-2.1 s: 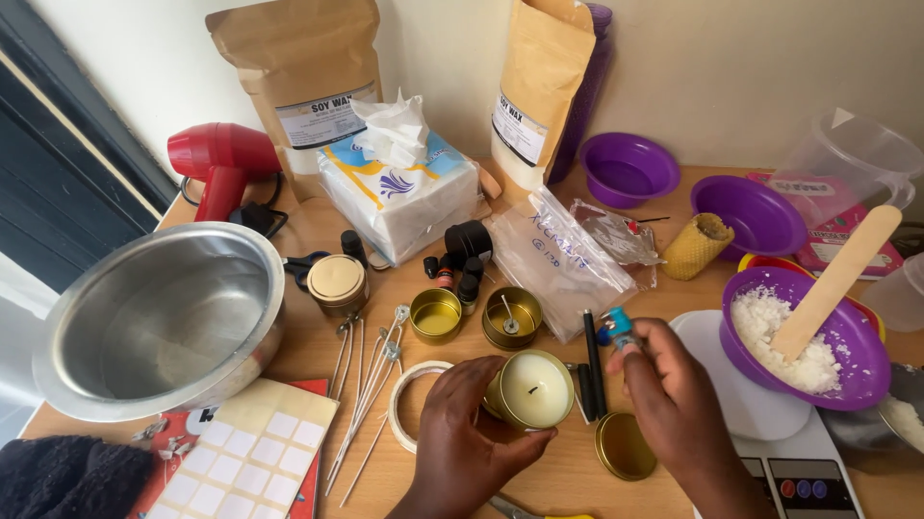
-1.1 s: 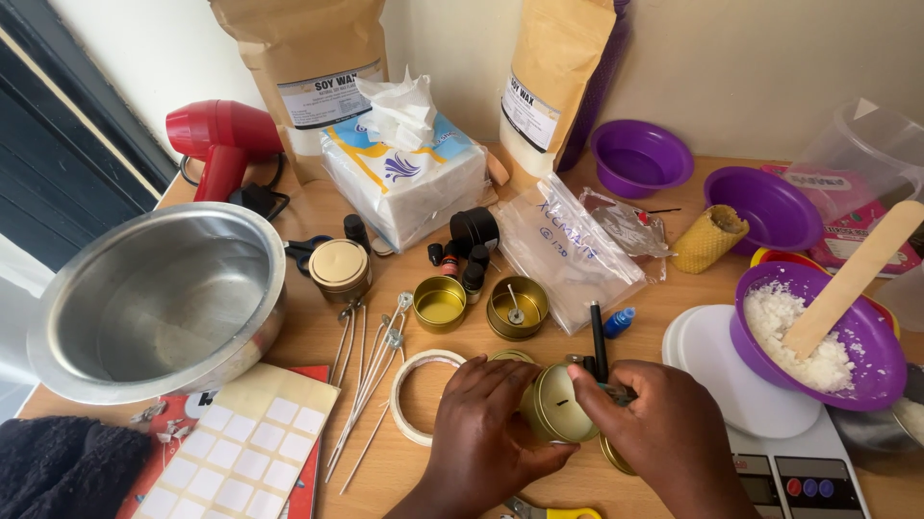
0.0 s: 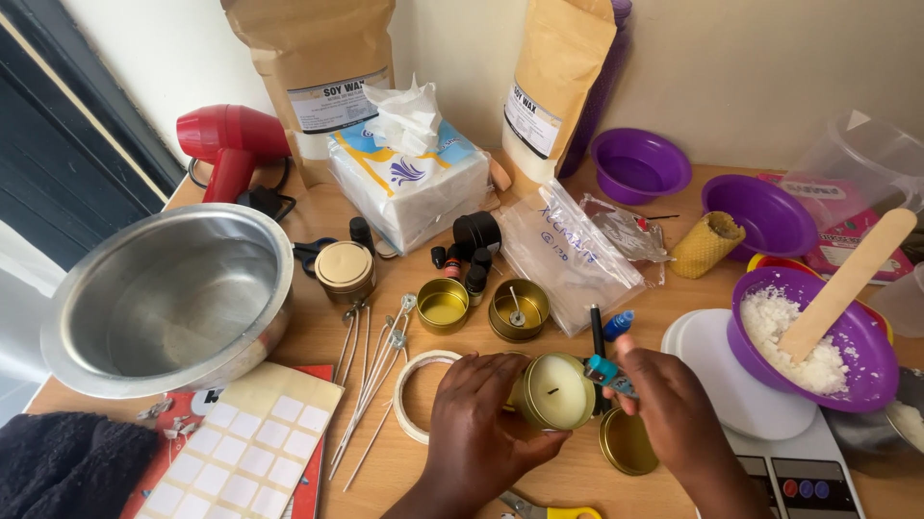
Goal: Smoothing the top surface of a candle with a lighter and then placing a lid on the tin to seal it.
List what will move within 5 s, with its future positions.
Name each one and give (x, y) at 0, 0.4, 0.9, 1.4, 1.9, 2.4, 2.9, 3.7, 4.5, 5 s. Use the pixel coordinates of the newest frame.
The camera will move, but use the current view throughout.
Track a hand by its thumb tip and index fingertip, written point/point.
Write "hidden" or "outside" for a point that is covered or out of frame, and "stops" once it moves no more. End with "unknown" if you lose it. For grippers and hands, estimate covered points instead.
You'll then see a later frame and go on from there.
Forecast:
blue lighter: (614, 378) (609, 391) (608, 389) (602, 393) (598, 379) (608, 385) (605, 394) (606, 389) stops
left hand: (568, 426)/(528, 362) (573, 437)/(538, 369) (575, 438)/(540, 369) (572, 437)/(538, 369) (567, 431)/(529, 366) (571, 432)/(535, 366) stops
right hand: (626, 341)/(630, 394) (571, 376)/(619, 408) (574, 374)/(624, 406) (569, 379)/(626, 405) (589, 355)/(623, 399) (583, 364)/(630, 401) (574, 382)/(623, 382) (571, 378)/(616, 379) (565, 379)/(615, 384) (573, 374)/(621, 375)

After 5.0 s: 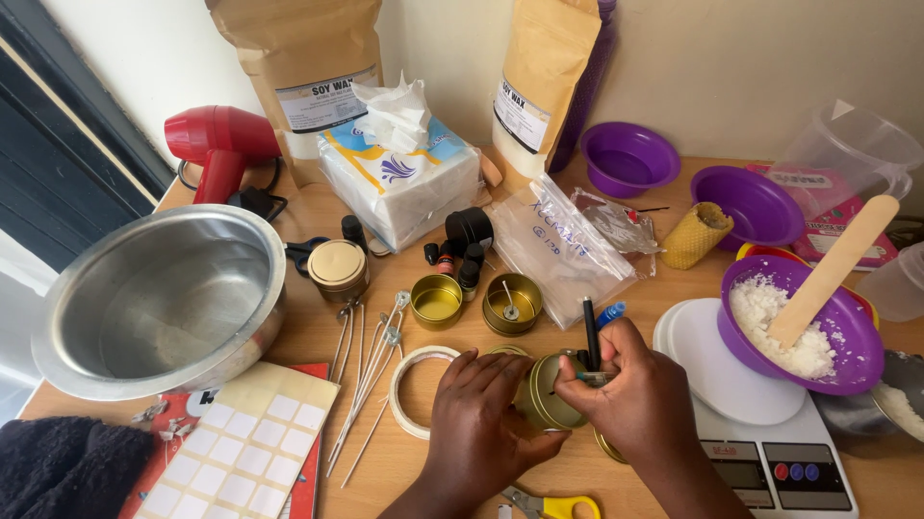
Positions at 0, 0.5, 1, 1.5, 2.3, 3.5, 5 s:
gold candle tin: (550, 392) (549, 391) (554, 389) (559, 404) (567, 414) (551, 394) (552, 396)
blue lighter: (593, 378) (593, 378) (618, 362) (585, 351) (580, 355) (593, 382) (611, 347)
left hand: (567, 431)/(532, 363) (563, 427)/(531, 364) (566, 431)/(529, 361) (560, 450)/(540, 375) (569, 464)/(547, 384) (566, 435)/(534, 366) (556, 437)/(556, 374)
right hand: (567, 365)/(615, 365) (559, 370)/(600, 363) (586, 345)/(619, 349) (583, 337)/(587, 343) (586, 336)/(586, 349) (564, 372)/(606, 373) (639, 326)/(596, 340)

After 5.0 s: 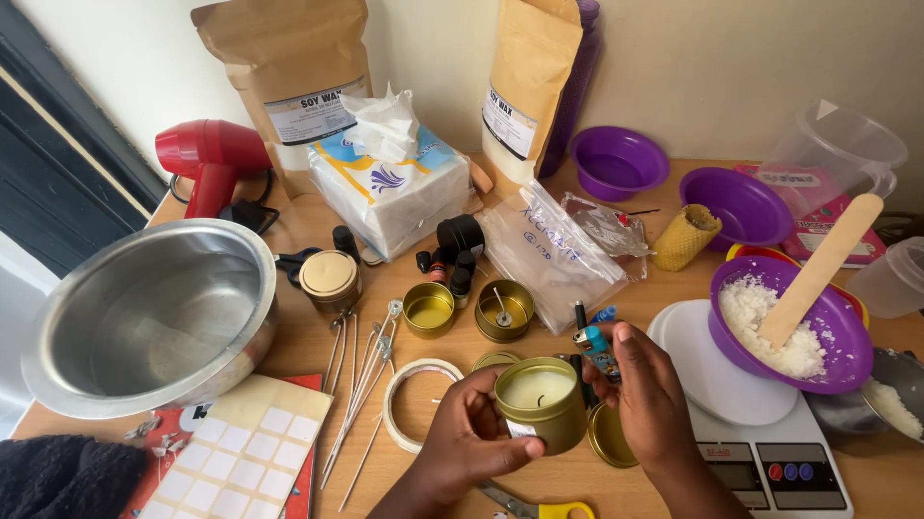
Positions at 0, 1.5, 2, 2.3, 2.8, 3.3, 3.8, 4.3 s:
gold candle tin: (539, 402) (536, 396) (535, 398) (532, 393) (523, 383) (520, 396) (512, 390) (510, 391)
blue lighter: (599, 350) (584, 383) (578, 386) (590, 378) (582, 369) (594, 368) (581, 377) (583, 368)
left hand: (542, 443)/(543, 380) (551, 432)/(522, 365) (553, 432)/(520, 365) (550, 428)/(514, 362) (550, 420)/(494, 351) (537, 420)/(532, 376) (539, 417)/(494, 349) (532, 419)/(491, 352)
right hand: (626, 329)/(585, 344) (548, 374)/(582, 388) (548, 377)/(594, 380) (555, 361)/(598, 371) (605, 335)/(551, 349) (630, 328)/(571, 351) (608, 336)/(563, 356) (614, 333)/(562, 353)

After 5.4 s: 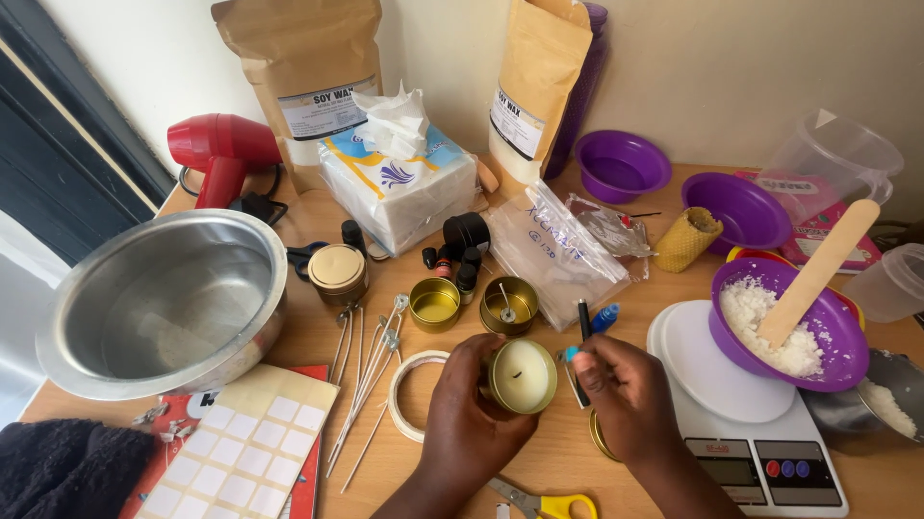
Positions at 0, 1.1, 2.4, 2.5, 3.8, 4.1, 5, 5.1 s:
gold candle tin: (521, 376) (537, 397) (536, 393) (535, 392) stops
blue lighter: (576, 356) (579, 380) stops
left hand: (533, 403)/(503, 339) (560, 434)/(525, 366) (555, 422)/(522, 361) (556, 421)/(521, 359) (552, 416)/(518, 361) (548, 416)/(517, 360) (537, 412)/(513, 356) (536, 412)/(514, 357)
right hand: (577, 355)/(586, 388) (553, 370)/(595, 399) (544, 362)/(589, 404) (547, 364)/(594, 402) (547, 365)/(589, 401) (547, 363)/(591, 398) (539, 358)/(589, 397) (539, 359)/(579, 400)

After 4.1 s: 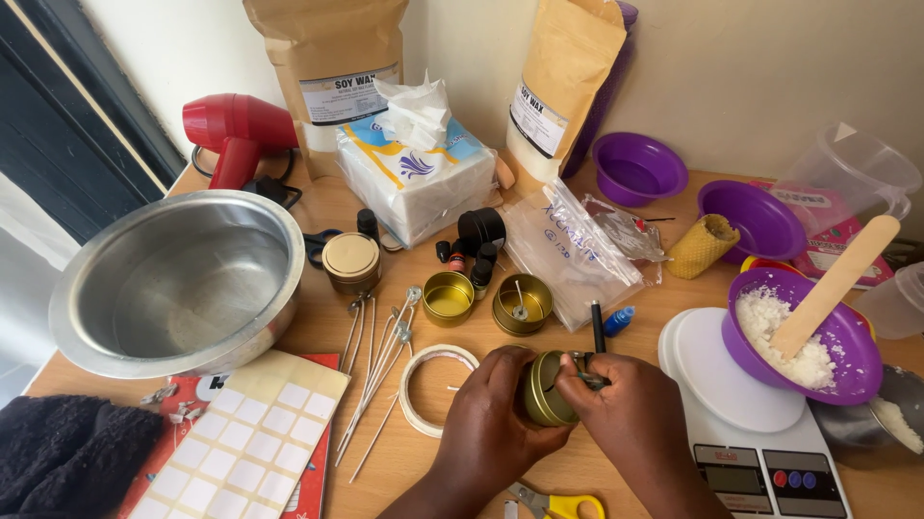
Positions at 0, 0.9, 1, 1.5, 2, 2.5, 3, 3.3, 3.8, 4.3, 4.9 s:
blue lighter: (592, 379) (592, 376) (592, 376) (586, 379) (590, 378) (589, 374) (590, 374) (589, 373) (588, 376) (572, 369) (589, 370)
right hand: (564, 363)/(608, 401) (557, 357)/(607, 400) (557, 359)/(596, 401) (558, 362)/(593, 397) (562, 361)/(595, 403) (558, 358)/(599, 400) (559, 354)/(600, 399) (557, 359)/(599, 398) (560, 360)/(598, 398) (582, 343)/(600, 398) (548, 347)/(588, 403)

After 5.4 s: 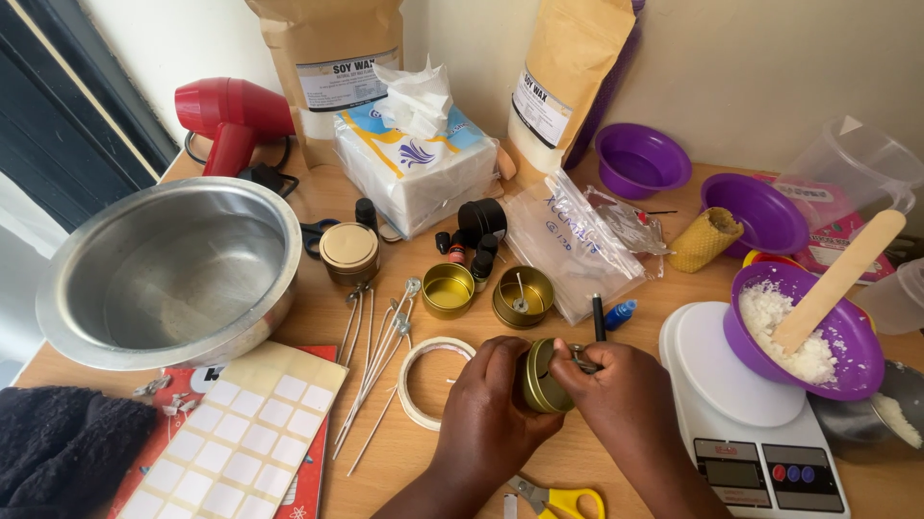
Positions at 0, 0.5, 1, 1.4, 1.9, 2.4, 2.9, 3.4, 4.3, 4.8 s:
gold candle tin: (544, 376) (545, 377) (543, 375) (544, 375) (544, 370) (573, 397) (537, 384) (551, 399) stops
blue lighter: (586, 365) (589, 364) (587, 363) (591, 363) (617, 356) (630, 321) (608, 363) (605, 381) (595, 389) (609, 388)
left hand: (555, 404)/(533, 351) (551, 407)/(532, 351) (553, 407)/(528, 348) (551, 407)/(530, 349) (562, 398)/(525, 342) (576, 445)/(584, 353) (507, 359)/(559, 385) (529, 350)/(575, 406) (529, 350)/(572, 403) (521, 351)/(563, 400)
right hand: (554, 348)/(604, 388) (561, 348)/(602, 390) (560, 351)/(608, 384) (563, 346)/(610, 387) (661, 313)/(593, 348) (640, 328)/(601, 326) (635, 348)/(589, 379) (564, 364)/(616, 406) (561, 375)/(618, 406) (643, 340)/(586, 397)

